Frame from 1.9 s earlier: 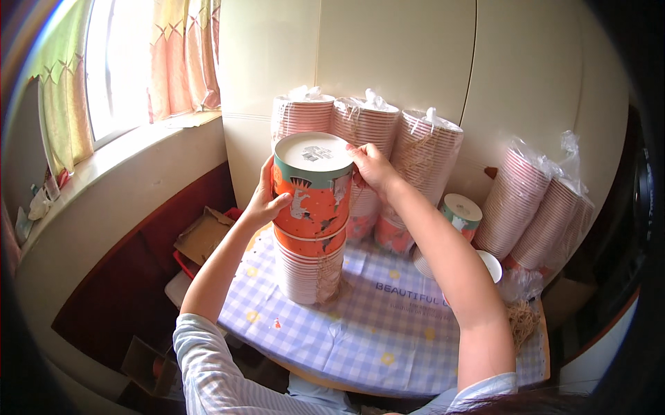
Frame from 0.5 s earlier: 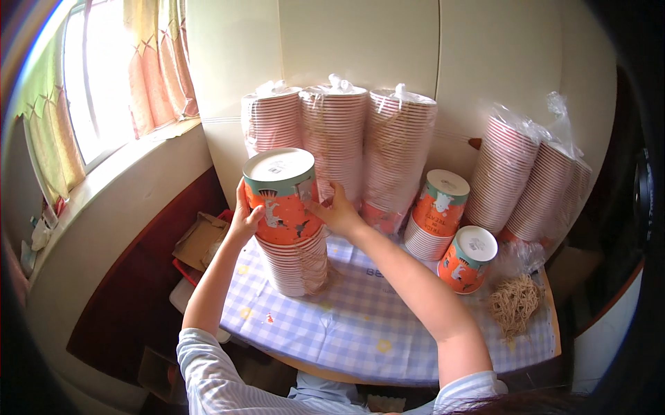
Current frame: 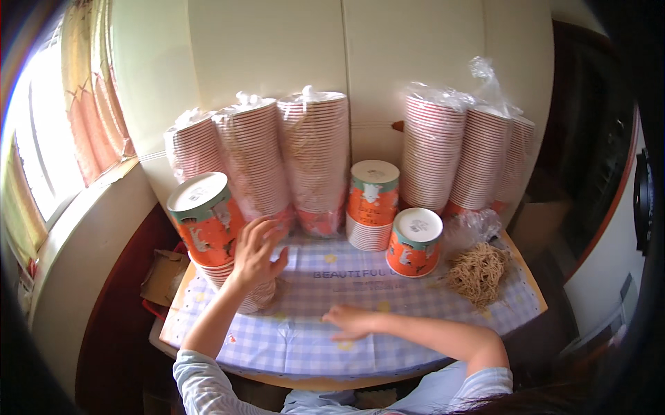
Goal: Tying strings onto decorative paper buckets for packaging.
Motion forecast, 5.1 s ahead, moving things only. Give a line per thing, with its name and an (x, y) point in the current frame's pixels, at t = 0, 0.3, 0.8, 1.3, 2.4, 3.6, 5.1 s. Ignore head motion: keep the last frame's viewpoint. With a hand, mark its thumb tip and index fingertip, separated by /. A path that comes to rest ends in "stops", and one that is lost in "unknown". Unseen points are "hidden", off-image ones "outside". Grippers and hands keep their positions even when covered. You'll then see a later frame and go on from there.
orange Halloween paper bucket: (415, 243) (415, 243) (414, 244) (370, 271) (360, 262) (361, 260) (335, 254)
left hand: (281, 248)/(279, 231) (379, 249)/(381, 232) (391, 252)/(389, 241) (325, 275)/(328, 272) (327, 280)/(326, 266) (346, 300)/(347, 289) (356, 305)/(357, 303)
right hand: (331, 340)/(324, 319) (368, 372)/(357, 355) (365, 344)/(360, 328) (401, 263)/(407, 248) (416, 290)/(413, 281) (438, 288)/(437, 285) (367, 306)/(369, 302)

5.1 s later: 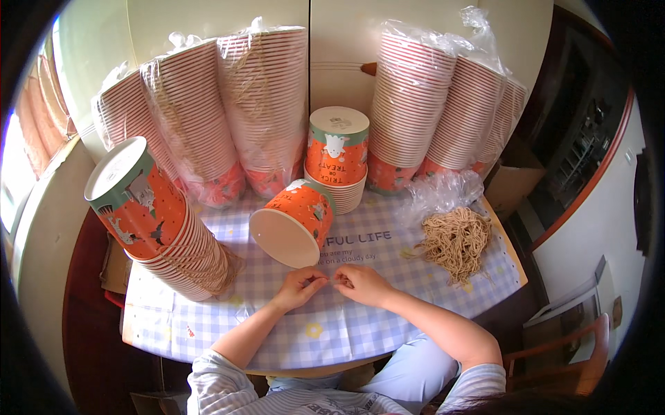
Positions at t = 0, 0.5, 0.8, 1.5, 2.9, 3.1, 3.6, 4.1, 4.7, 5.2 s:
orange Halloween paper bucket: (293, 222) (293, 222) (293, 222) (298, 224) (307, 234) (307, 234) (308, 234) (310, 236) (313, 244) (294, 262)
piece of twine string: (329, 278) (330, 278) (330, 279) (327, 273) (338, 266) (338, 267) (337, 266) (335, 266) (335, 271) (343, 269)
left hand: (324, 281)/(325, 278) (327, 284)/(325, 282) (326, 284)/(324, 281) (321, 279)/(322, 270) (324, 281)/(325, 271) (323, 282)/(325, 271) (324, 283)/(325, 270) (322, 280)/(326, 262) (325, 281)/(324, 275) (333, 279)/(327, 273)
right hand: (337, 284)/(340, 279) (337, 279)/(338, 277) (337, 280)/(338, 279) (333, 276)/(333, 274) (342, 268)/(342, 264) (340, 268)/(341, 265) (339, 268)/(342, 264) (337, 269)/(340, 265) (340, 277)/(342, 273) (336, 281)/(330, 276)

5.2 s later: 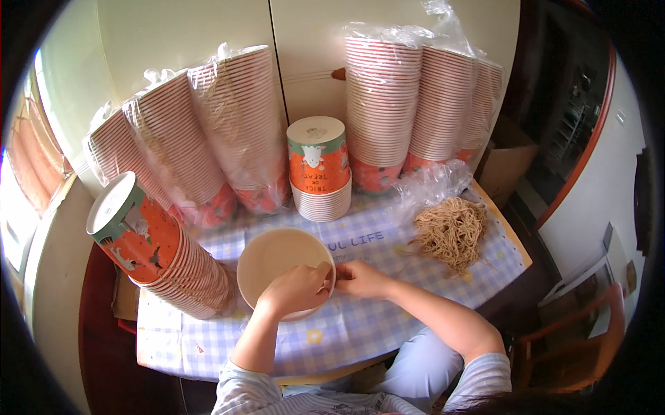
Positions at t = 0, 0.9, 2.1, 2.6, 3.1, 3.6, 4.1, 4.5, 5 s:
left hand: (325, 284)/(319, 280) (328, 286)/(327, 284) (335, 275)/(334, 279) (328, 262)/(333, 258) (337, 274)/(340, 273) (335, 269)/(337, 270) (334, 270)/(336, 268) (329, 270)/(327, 269) (327, 279)/(322, 271)
right hand: (330, 286)/(324, 282) (331, 286)/(329, 289) (345, 281)/(345, 287) (346, 279)/(348, 283) (349, 256)/(344, 261) (349, 271)/(345, 265) (343, 272)/(344, 269) (347, 269)/(350, 267) (331, 291)/(336, 277)

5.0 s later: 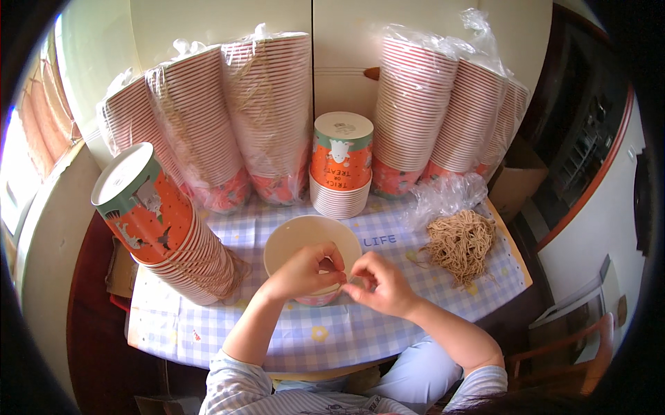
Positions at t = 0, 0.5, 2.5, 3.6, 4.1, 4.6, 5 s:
piece of twine string: (346, 281) (354, 276) (351, 278) (350, 280) (351, 280) (357, 287) (358, 289)

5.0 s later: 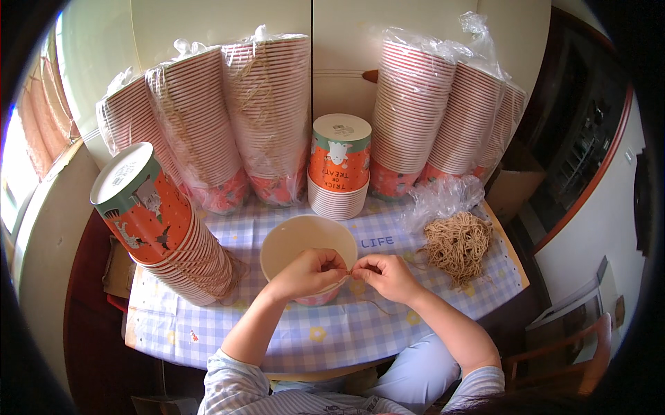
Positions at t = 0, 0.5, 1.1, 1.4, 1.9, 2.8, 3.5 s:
orange Halloween paper bucket: (309, 259) (309, 259) (309, 259) (294, 250) (304, 256) stops
piece of twine string: (356, 289) (356, 290) (358, 292) (348, 278) (350, 282) (359, 293) (358, 293)
left hand: (344, 273)/(342, 275) (344, 269)/(342, 271) (342, 263)/(341, 264) (329, 251)/(328, 249) (338, 263)/(337, 260) (341, 272)/(340, 268) (341, 272)/(338, 267)
right hand: (356, 272)/(352, 271) (354, 271)/(351, 273) (355, 274)/(352, 277) (351, 281)/(351, 282) (350, 280)/(348, 275) (354, 287)/(355, 288) (352, 286)/(353, 284)

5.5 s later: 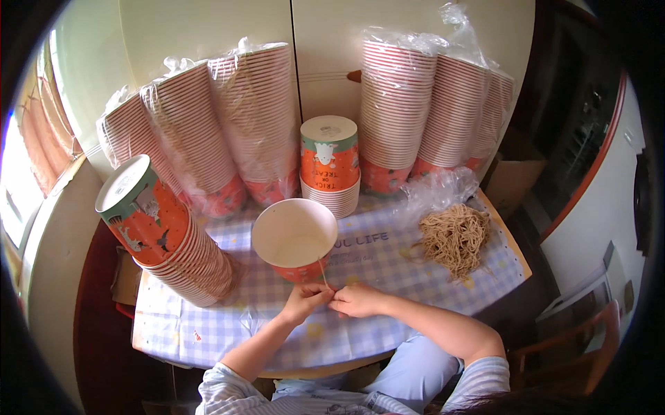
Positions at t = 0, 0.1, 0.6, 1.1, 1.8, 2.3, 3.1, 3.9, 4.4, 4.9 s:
orange Halloween paper bucket: (295, 240) (295, 240) (295, 240) (295, 240) (298, 240) (319, 244) (329, 240) (369, 253) stops
piece of twine string: (326, 280) (325, 280) (329, 280) (338, 291) (343, 295) (345, 303) (281, 254) (323, 247) (349, 248) (362, 253)
left hand: (330, 294)/(333, 295) (329, 295)/(333, 294) (337, 300)/(338, 302) (351, 319)/(350, 318) (355, 331)/(353, 329) (340, 341)/(340, 345) (194, 262)/(191, 255) (247, 234)/(240, 233) (316, 253)/(316, 251) (335, 264)/(339, 261)
right hand: (330, 304)/(335, 309) (334, 297)/(341, 298) (330, 290)/(332, 290) (329, 278)/(332, 278) (330, 265)/(330, 270) (363, 243)/(361, 245) (370, 246)/(374, 242) (408, 228)/(411, 225) (329, 268)/(342, 261) (350, 279)/(350, 252)

